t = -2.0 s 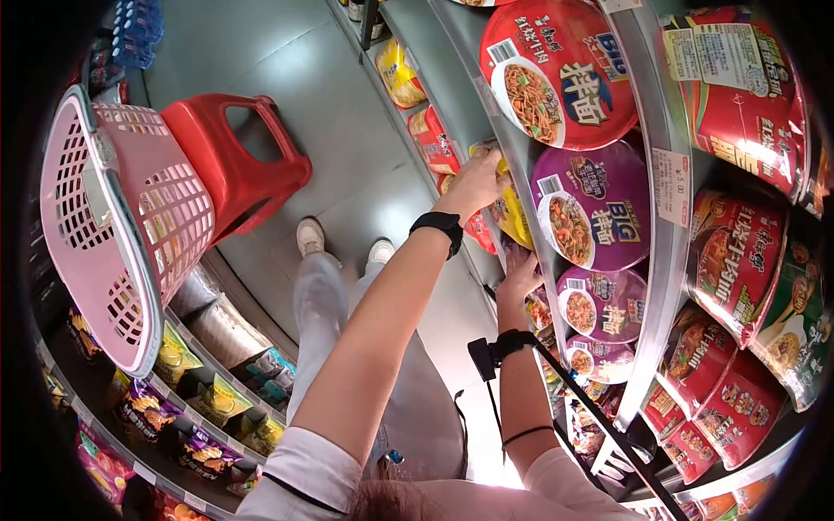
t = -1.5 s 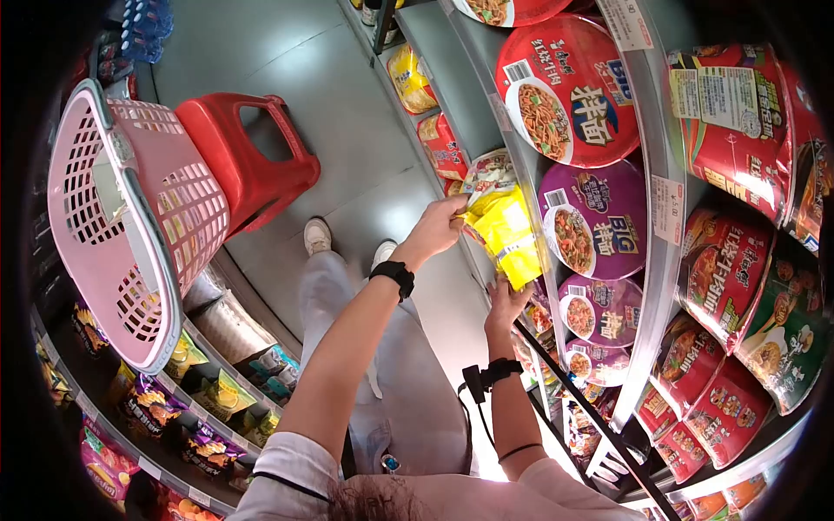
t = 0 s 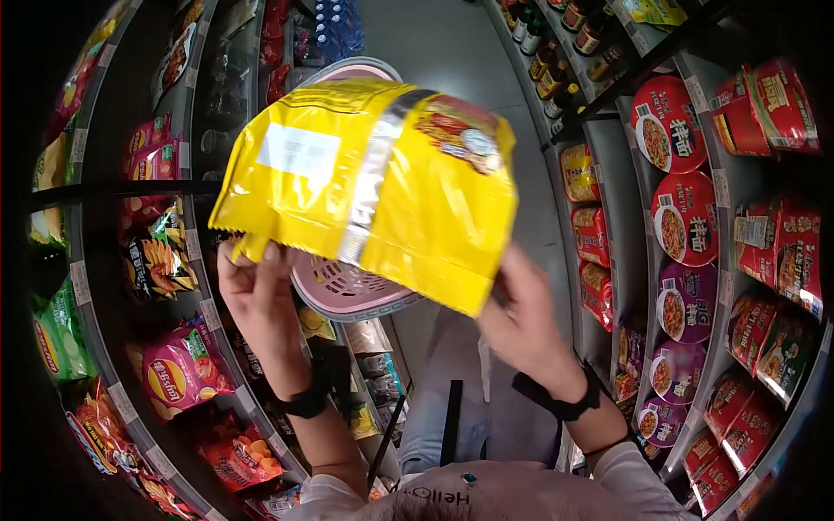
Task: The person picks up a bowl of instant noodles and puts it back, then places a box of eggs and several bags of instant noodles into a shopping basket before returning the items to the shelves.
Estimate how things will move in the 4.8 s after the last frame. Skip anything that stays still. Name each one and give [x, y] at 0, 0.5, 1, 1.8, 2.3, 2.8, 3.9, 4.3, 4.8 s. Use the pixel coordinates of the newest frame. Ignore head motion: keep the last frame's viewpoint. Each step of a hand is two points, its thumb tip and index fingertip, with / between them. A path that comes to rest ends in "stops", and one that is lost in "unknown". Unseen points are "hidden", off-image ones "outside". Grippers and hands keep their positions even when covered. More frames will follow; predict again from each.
yellow instant noodle multipack: [371, 189] [349, 230] [361, 233] stops
purple instant noodle multipack: [631, 352] [631, 352] [631, 352] [633, 349] [624, 362] [618, 355] [525, 262] [318, 145] [345, 148]
left hand: [278, 249]/[265, 254] [300, 261]/[295, 260] [513, 316]/[515, 296] [629, 341]/[642, 324] [627, 346]/[630, 334] [597, 344]/[606, 335] [400, 353]/[388, 347] [256, 178]/[250, 166] [284, 191]/[271, 166]
right hand: [475, 285]/[472, 247] [406, 263]/[402, 243] [582, 339]/[591, 334] [635, 381]/[634, 382] [606, 386]/[613, 384] [598, 388]/[604, 385] [626, 352]/[625, 325] [381, 160]/[384, 153] [429, 197]/[430, 190]

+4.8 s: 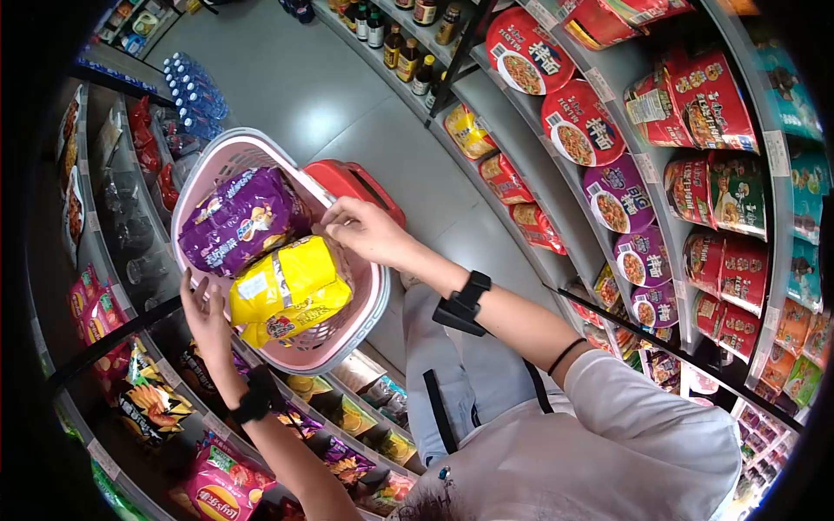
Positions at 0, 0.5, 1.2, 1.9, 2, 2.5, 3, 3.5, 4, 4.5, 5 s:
yellow instant noodle multipack: hidden [571, 192] [571, 192] [574, 198] [574, 199] [576, 203] [571, 214] [571, 227] [570, 253] [522, 285] [492, 357]
left hand: [215, 287]/[194, 271] [484, 329]/[477, 316] [486, 320]/[478, 309] [520, 260]/[514, 249] [518, 256]/[514, 246] [507, 256]/[503, 248] [526, 265]/[517, 257] [558, 220]/[529, 198] [569, 238]/[560, 214] [500, 296]/[498, 294] [480, 443]/[476, 453]
right hand: [334, 230]/[332, 223] [538, 287]/[534, 282] [574, 262]/[592, 258] [604, 240]/[603, 229] [606, 242]/[602, 233] [595, 227]/[598, 222] [590, 236]/[593, 231] [576, 260]/[581, 262] [557, 291]/[559, 291] [554, 319]/[556, 316] [559, 399]/[558, 329]

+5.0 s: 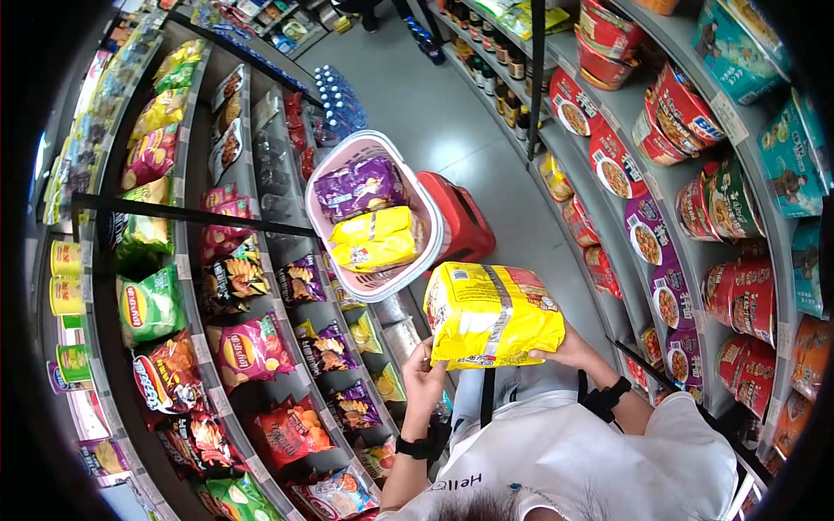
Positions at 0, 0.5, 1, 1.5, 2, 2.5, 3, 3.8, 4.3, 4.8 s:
yellow instant noodle multipack: [493, 314] [358, 232] [336, 207] [344, 204] [344, 216] stops
left hand: [446, 354]/[438, 358] [305, 267]/[305, 269] [300, 221]/[275, 205] [327, 234]/[309, 209] [490, 289]/[494, 270] [546, 328]/[548, 312] [590, 284]/[593, 266] [606, 277]/[607, 266] [637, 278]/[635, 263] [617, 293]/[617, 290]
right hand: [529, 360]/[544, 297] [369, 231]/[386, 181] [352, 199]/[352, 160] [381, 215]/[372, 177] [572, 316]/[576, 312] [610, 349]/[619, 348] [634, 288]/[643, 289] [645, 318]/[649, 318] [624, 313]/[627, 311] [621, 331]/[625, 327]

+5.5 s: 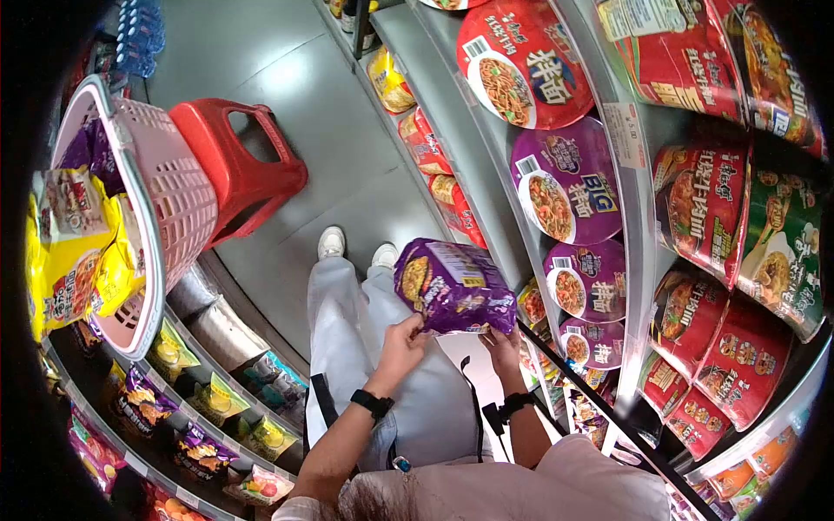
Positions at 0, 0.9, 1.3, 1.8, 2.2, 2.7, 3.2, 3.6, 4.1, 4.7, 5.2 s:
yellow instant noodle multipack: [68, 247] [68, 247] [68, 247] [68, 247] [68, 247] [66, 247] [56, 272] [308, 246] [348, 140] [403, 69] [413, 54]

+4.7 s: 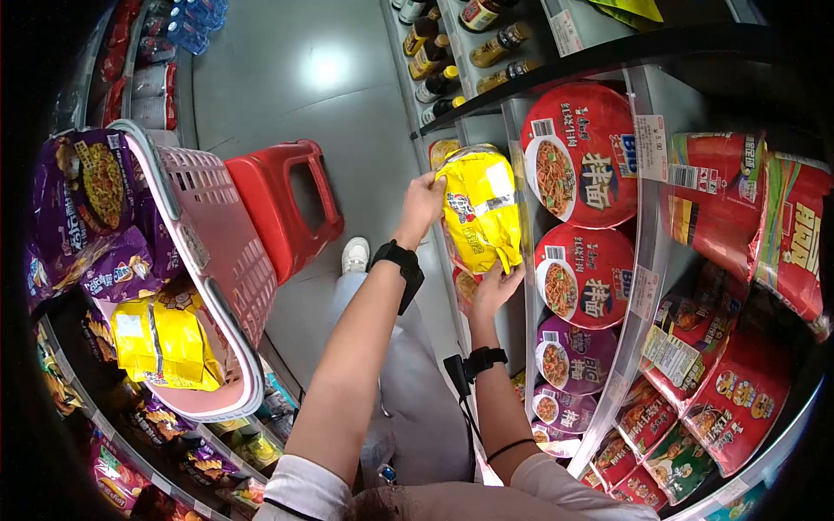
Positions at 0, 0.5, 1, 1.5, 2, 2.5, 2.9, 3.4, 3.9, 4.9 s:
yellow instant noodle multipack: [167, 343] [167, 343] [167, 343] [167, 343] [167, 343] [167, 343] [167, 343] [167, 343] [167, 341] [217, 463]
yellow instant noodle multipack: [480, 208] [490, 187] [491, 193] [503, 172] [500, 160] hidden hidden hidden hidden hidden
left hand: [444, 180]/[445, 181] [515, 202]/[498, 171] [461, 237]/[459, 208] [400, 318]/[395, 296] [504, 187]/[488, 163] [542, 192]/[540, 184] [542, 216]/[541, 209] [386, 330]/[380, 307] [117, 392]/[100, 377] unknown
right hand: [498, 263]/[517, 254] [519, 240]/[513, 233] [489, 220]/[503, 223] [523, 220]/[531, 216] [437, 303]/[443, 288] [413, 386]/[418, 358] [418, 371]/[428, 347] [399, 375]/[404, 352] [179, 375]/[164, 314] [294, 503]/[279, 400]

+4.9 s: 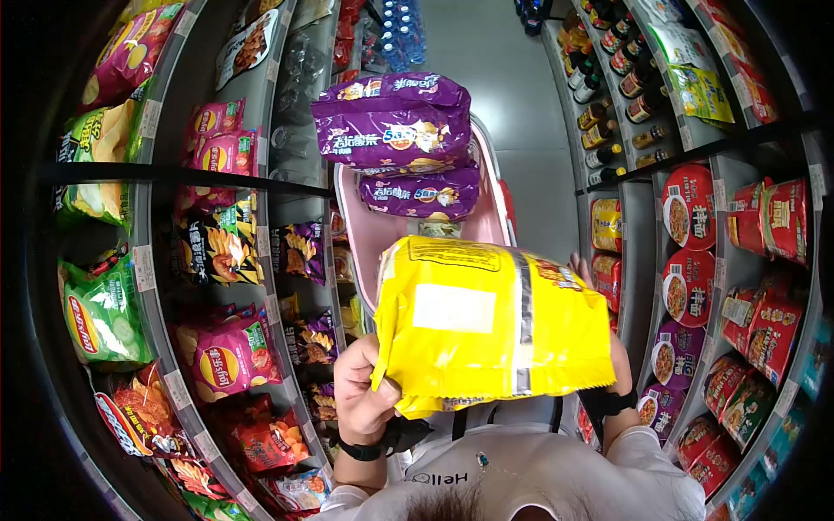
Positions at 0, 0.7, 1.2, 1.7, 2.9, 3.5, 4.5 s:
yellow instant noodle multipack: [489, 323] [616, 289] [604, 279] [626, 243] [636, 226] [646, 220] [644, 210]
left hand: [392, 381]/[391, 369] [646, 274]/[638, 279] [595, 221]/[585, 215] [615, 257]/[596, 255] [637, 241]/[616, 222] [648, 256]/[640, 234] [584, 298]/[580, 285]
right hand: [546, 351]/[581, 264] [639, 347]/[646, 324] [629, 308]/[625, 296] [638, 274]/[640, 264] [654, 263]/[645, 254] [654, 259]/[651, 253] [608, 279]/[605, 276]

